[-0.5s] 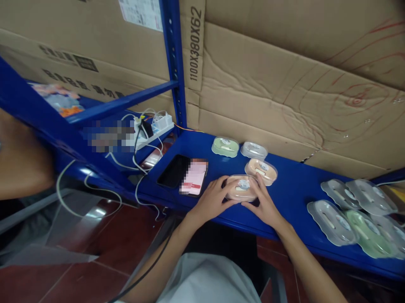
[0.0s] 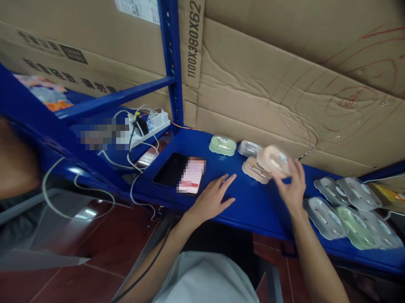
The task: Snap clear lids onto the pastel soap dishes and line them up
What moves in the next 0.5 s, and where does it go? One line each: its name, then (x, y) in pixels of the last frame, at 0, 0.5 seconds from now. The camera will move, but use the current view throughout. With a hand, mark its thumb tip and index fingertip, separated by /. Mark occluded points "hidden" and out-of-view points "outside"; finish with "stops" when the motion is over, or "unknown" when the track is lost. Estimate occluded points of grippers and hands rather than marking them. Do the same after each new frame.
left hand: (232, 199)/(235, 176) (231, 197)/(234, 188)

